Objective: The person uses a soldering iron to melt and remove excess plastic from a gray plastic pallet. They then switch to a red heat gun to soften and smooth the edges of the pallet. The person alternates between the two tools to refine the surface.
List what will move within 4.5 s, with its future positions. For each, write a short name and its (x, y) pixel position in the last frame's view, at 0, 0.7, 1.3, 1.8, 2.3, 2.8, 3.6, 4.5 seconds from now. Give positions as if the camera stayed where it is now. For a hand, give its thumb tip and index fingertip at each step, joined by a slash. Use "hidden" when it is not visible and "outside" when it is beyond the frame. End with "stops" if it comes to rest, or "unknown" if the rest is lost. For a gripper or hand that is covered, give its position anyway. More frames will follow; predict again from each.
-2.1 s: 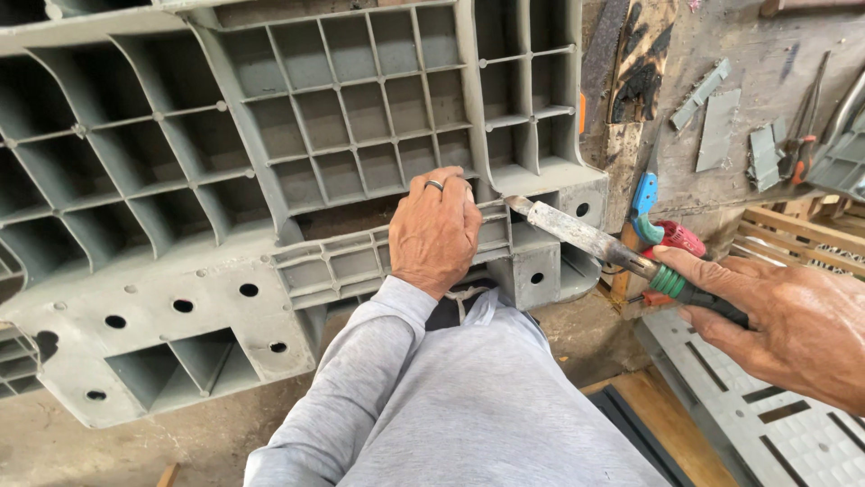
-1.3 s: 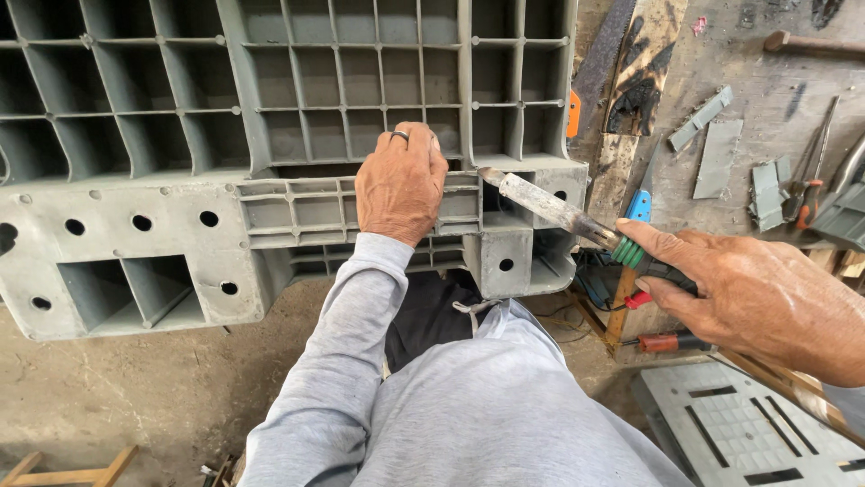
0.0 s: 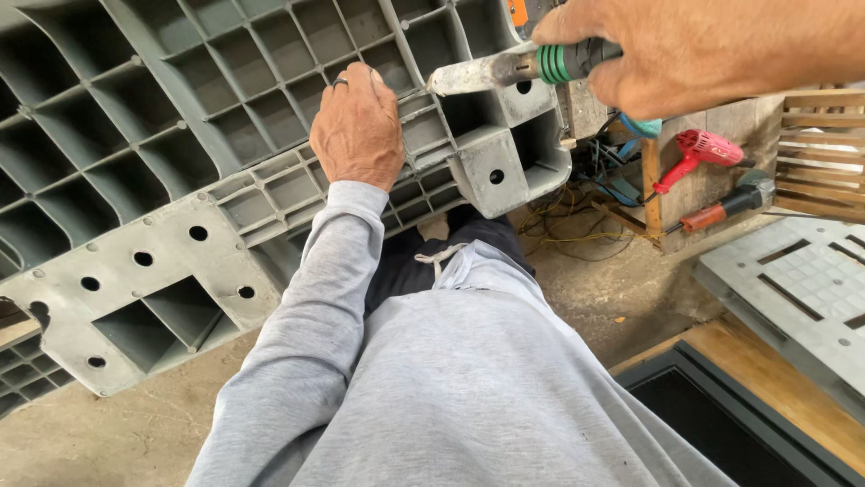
soldering iron with green and black handle: (545, 64) (589, 162) (574, 142) (574, 145) (566, 143) (572, 141) (587, 146) (588, 138)
left hand: (377, 78)/(371, 87) (370, 80)/(360, 70) (366, 80)/(357, 75) (365, 79)/(357, 74) (368, 78)/(359, 73) (371, 78)/(361, 67) (373, 82)/(362, 69) (365, 80)/(353, 64)
right hand: (593, 82)/(555, 40) (606, 194)/(597, 130) (597, 180)/(564, 105) (596, 181)/(566, 113) (589, 181)/(553, 105) (596, 182)/(560, 101) (614, 185)/(572, 109) (612, 180)/(577, 95)

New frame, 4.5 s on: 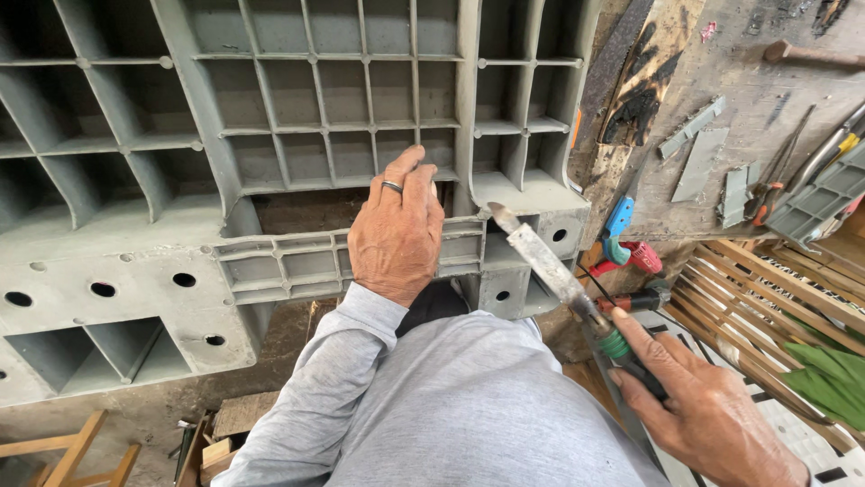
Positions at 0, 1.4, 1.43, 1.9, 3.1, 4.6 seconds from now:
soldering iron with green and black handle: (608, 340) (601, 331) (599, 336) (581, 330) (579, 308) (581, 303)
left hand: (433, 192)/(426, 171) (445, 183)/(439, 173) (446, 183)/(439, 173) (480, 213)/(452, 206) (474, 209)/(451, 208) (467, 198)/(442, 213)
right hand: (613, 383)/(614, 301) (604, 368)/(606, 311) (604, 370)/(605, 314) (588, 363)/(578, 310) (591, 338)/(575, 287) (593, 330)/(578, 283)

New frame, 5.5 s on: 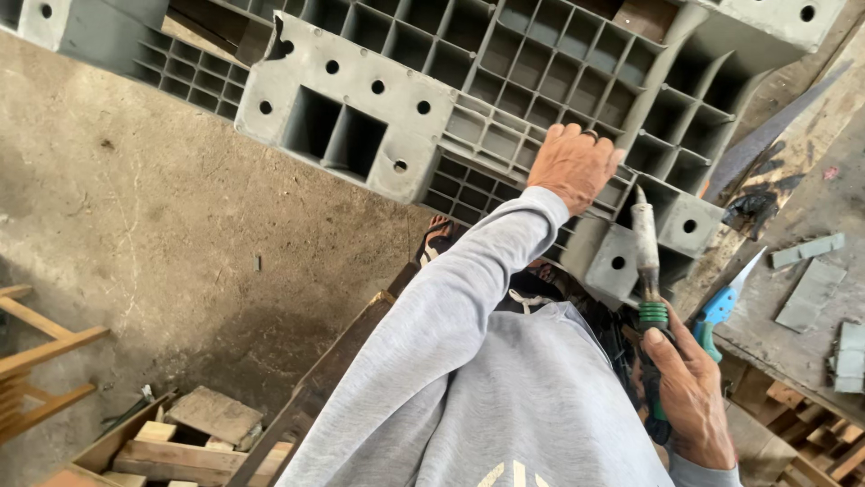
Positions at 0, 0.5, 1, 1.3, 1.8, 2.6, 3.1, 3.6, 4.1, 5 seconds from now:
soldering iron with green and black handle: (653, 310) (591, 339) (601, 334) (606, 329) (620, 321) (834, 322) (863, 289) stops
left hand: (622, 155)/(597, 164) (584, 180)/(563, 183) (586, 168)/(564, 169) (585, 158)/(565, 159) (578, 154)/(553, 161) (739, 409)/(745, 401) (776, 384)/(789, 372) (665, 452)/(665, 445) (642, 398)/(640, 392) (703, 395)/(679, 380)
right hand: (653, 331)/(658, 304) (585, 358)/(599, 337) (599, 355)/(607, 326) (610, 353)/(614, 318) (633, 348)/(626, 309) (824, 336)/outside (844, 319)/outside (685, 426)/(689, 442) (677, 413)/(683, 428) (658, 425)/(660, 428)

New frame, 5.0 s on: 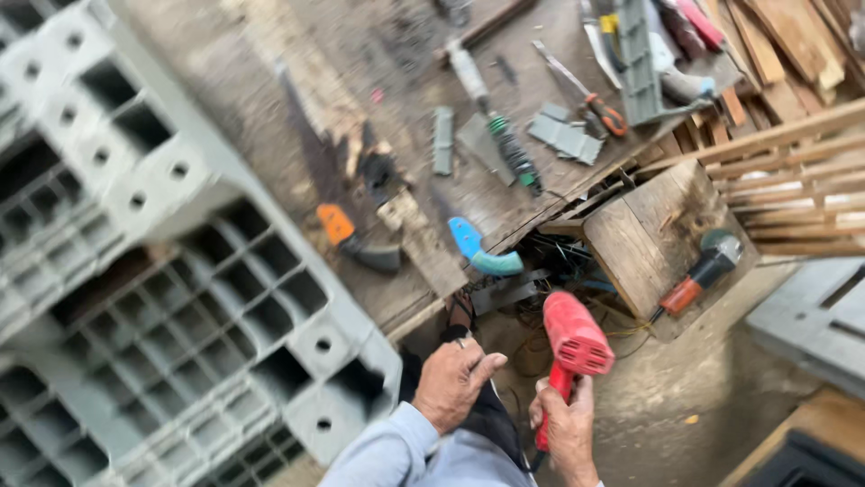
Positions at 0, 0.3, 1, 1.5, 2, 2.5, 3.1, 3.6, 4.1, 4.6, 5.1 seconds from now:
red heat gun: (573, 345) (491, 376) (381, 348) (368, 339) (367, 325) (367, 323) (362, 330) (362, 330) (360, 328) (358, 334) (359, 337)
left hand: (502, 363)/(483, 371) (401, 449)/(389, 456) (208, 377)/(212, 387) (220, 430)/(212, 430) (307, 426)/(304, 411) (307, 425)/(297, 409) (308, 427)/(298, 412) (309, 424)/(299, 409) (305, 429)/(297, 414) (304, 431)/(294, 415) (233, 412)/(224, 405)
right hand: (542, 386)/(555, 372) (491, 452)/(480, 426) (411, 393)/(402, 381) (410, 375)/(406, 370) (409, 362)/(408, 355) (410, 354)/(410, 354) (405, 359)/(407, 363) (404, 360)/(405, 359) (405, 357)/(409, 358) (406, 364)/(407, 362) (409, 367)/(400, 361)

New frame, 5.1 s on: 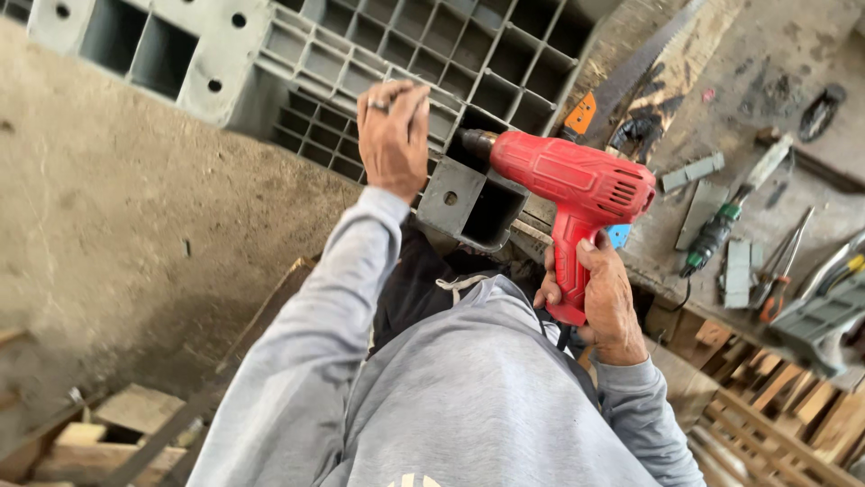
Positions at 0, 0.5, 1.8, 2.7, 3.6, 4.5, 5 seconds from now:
red heat gun: (572, 183) (563, 194) (546, 220) (547, 198) (547, 203) (550, 200) (561, 197)
left hand: (428, 102)/(427, 91) (459, 62)/(425, 96) (449, 62)/(403, 87) (440, 55)/(404, 83) (440, 53)/(406, 79) (439, 56)/(418, 85) (439, 55)/(416, 86)
right hand: (586, 239)/(567, 229) (575, 250)/(549, 241) (532, 286)/(524, 262) (542, 261)/(531, 240) (539, 265)/(530, 244) (555, 260)/(540, 245) (562, 257)/(544, 238)

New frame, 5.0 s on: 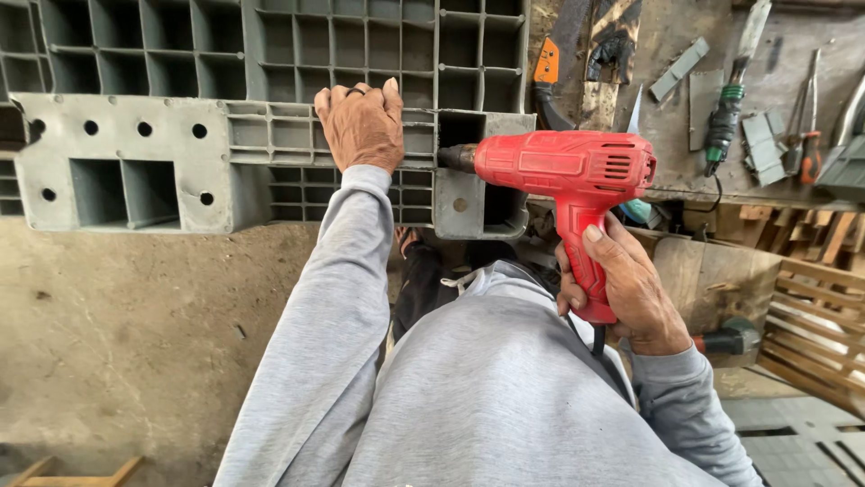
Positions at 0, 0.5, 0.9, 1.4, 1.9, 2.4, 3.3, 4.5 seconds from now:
red heat gun: (568, 170) (566, 178) (565, 180) (563, 181) (569, 173) (574, 150) (584, 132) (568, 168)
left hand: (392, 80)/(382, 116) (396, 80)/(385, 115) (395, 79)/(387, 107) (395, 79)/(387, 112) (389, 146)/(384, 137) (487, 211)/(478, 224) (582, 161)/(595, 172) (553, 211)/(572, 196)
right hand: (594, 229)/(567, 214) (592, 240)/(568, 229) (589, 235)/(565, 231) (588, 236)/(565, 231) (595, 228)/(572, 225) (610, 199)/(585, 194) (632, 166)/(603, 175) (601, 231)/(588, 223)

